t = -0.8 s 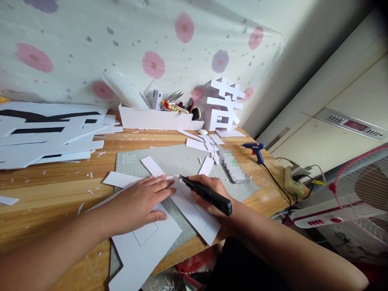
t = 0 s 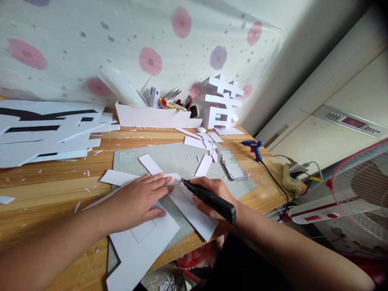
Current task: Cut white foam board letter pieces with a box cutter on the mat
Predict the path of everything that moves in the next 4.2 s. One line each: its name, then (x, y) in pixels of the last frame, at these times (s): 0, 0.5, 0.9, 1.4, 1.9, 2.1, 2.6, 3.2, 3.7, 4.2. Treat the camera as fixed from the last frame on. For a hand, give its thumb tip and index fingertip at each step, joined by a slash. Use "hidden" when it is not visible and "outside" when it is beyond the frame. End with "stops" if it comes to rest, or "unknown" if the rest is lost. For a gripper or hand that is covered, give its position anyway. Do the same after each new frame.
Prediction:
black box cutter: (210, 200) (212, 206) (217, 212) (215, 185) (204, 185) (203, 187) (206, 192) (216, 204) (232, 214) (228, 182)
left hand: (165, 212)/(173, 191) (164, 209)/(173, 189) (164, 209)/(172, 189) (168, 211)/(174, 189) (168, 210)/(174, 189) (169, 211)/(174, 190) (167, 211)/(175, 190) (166, 210)/(172, 191) (167, 210)/(173, 190) (169, 198)/(170, 180)
right hand: (194, 200)/(189, 187) (197, 206)/(189, 193) (202, 212)/(193, 201) (197, 186)/(195, 174) (188, 187)/(185, 176) (189, 187)/(184, 177) (191, 194)/(186, 184) (201, 205)/(192, 193) (214, 217)/(202, 209) (207, 181)/(203, 164)

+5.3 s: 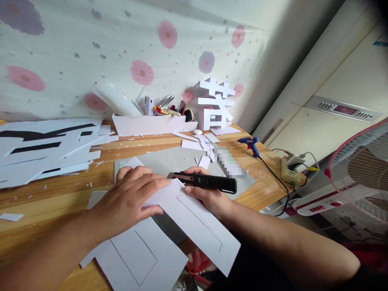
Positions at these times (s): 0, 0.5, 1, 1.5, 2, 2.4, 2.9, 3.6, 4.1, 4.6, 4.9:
black box cutter: (205, 181) (201, 182) (201, 180) (205, 183) (197, 188) (196, 189) (200, 196) (215, 204) (226, 207) (244, 215) (248, 215)
white foam board letter with drawn outlines: (136, 242) (132, 247) (133, 244) (135, 236) (137, 238) (136, 237) (135, 237) (130, 232) (125, 228) stops
left hand: (166, 205)/(170, 184) (163, 206)/(176, 200) (163, 207)/(177, 199) (157, 196)/(166, 190) (154, 200)/(166, 193) (157, 197)/(165, 195) (156, 197)/(165, 194) (151, 193)/(159, 188) (144, 191)/(162, 186) stops
right hand: (184, 191)/(187, 175) (181, 192)/(186, 175) (183, 192)/(186, 174) (186, 185)/(185, 173) (178, 192)/(176, 181) (179, 194)/(176, 184) (182, 199)/(178, 190) (195, 209)/(188, 199) (206, 216)/(197, 207) (223, 231)/(213, 220) (226, 231)/(217, 220)

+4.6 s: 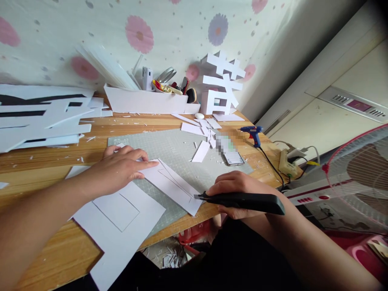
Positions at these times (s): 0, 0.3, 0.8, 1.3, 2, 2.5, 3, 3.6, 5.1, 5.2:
black box cutter: (241, 201) (245, 201) (256, 189) (203, 174) (211, 163) (210, 166) (209, 168) (208, 177) (202, 168) (202, 168)
long tapered white foam strip: hidden hidden hidden (188, 175) (195, 169) (185, 155) stops
left hand: (140, 172)/(156, 167) (140, 170)/(157, 167) (141, 168)/(155, 166) (141, 163)/(155, 155) (139, 167)/(153, 165) (139, 174)/(156, 177) (139, 172)/(153, 171) (140, 176)/(160, 184) stops
right hand: (218, 214)/(208, 203) (221, 215)/(212, 204) (225, 204)/(215, 190) (183, 181)/(183, 163) (197, 161)/(198, 147) (188, 171)/(186, 158) (184, 172)/(181, 160) (178, 182)/(181, 174) (170, 177)/(179, 176) (171, 178)/(179, 176)

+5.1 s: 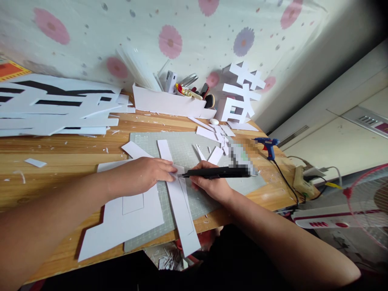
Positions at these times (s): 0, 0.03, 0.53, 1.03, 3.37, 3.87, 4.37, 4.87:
black box cutter: (215, 173) (215, 173) (215, 171) (217, 174) (203, 193) (203, 193) (203, 193) (201, 196)
left hand: (154, 173)/(175, 182) (154, 173)/(175, 183) (151, 174)/(176, 181) (152, 173)/(174, 182) (157, 172)/(172, 180) (155, 174)/(172, 179) (157, 173)/(169, 168) (161, 173)/(168, 168)
right hand: (187, 178)/(194, 178) (187, 178)/(194, 178) (187, 177)/(198, 180) (191, 178)/(201, 182) (226, 156)/(218, 151) (246, 156)/(241, 155) (205, 172)/(190, 170) (200, 176)/(198, 179)

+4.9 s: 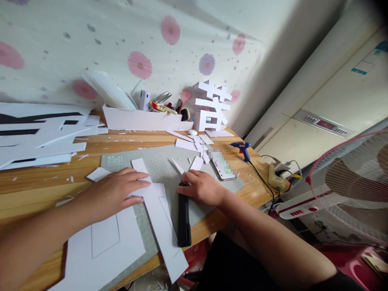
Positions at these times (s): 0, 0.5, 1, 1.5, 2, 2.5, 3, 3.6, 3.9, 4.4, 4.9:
black box cutter: (184, 212) (211, 177) (196, 185) (196, 185) (197, 187) (202, 185) (203, 183) (197, 184) (197, 185) (199, 185) (206, 184)
white foam board letter with drawn outlines: (107, 227) (113, 237) stops
left hand: (140, 194)/(148, 188) (141, 197)/(149, 191) (138, 197)/(155, 200) stops
right hand: (181, 191)/(180, 194) (181, 182)/(189, 177) (169, 194)/(171, 187) (169, 196)/(170, 188) (172, 197)/(170, 191) (176, 196)/(176, 192) (177, 195)/(178, 190) (173, 196)/(171, 191) (173, 196)/(170, 191) (175, 198)/(175, 193) (180, 196)/(182, 193)

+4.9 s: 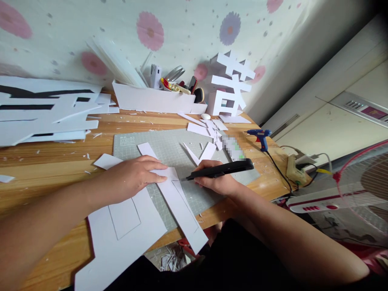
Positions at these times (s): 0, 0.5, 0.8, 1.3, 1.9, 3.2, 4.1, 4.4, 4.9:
black box cutter: (219, 171) (217, 171) (212, 171) (211, 173) (215, 171) (215, 172) (210, 182) (211, 184) (215, 186)
white foam board letter with drawn outlines: (125, 212) (125, 212) (125, 212) (125, 211) (125, 211) (133, 211) stops
right hand: (192, 181)/(194, 178) (189, 180)/(187, 175) (184, 181)/(183, 176) (183, 182)/(181, 177) (188, 182)/(189, 178) (183, 177)/(184, 167) (180, 184)/(178, 176) (182, 186)/(181, 180) (185, 189)/(183, 182)

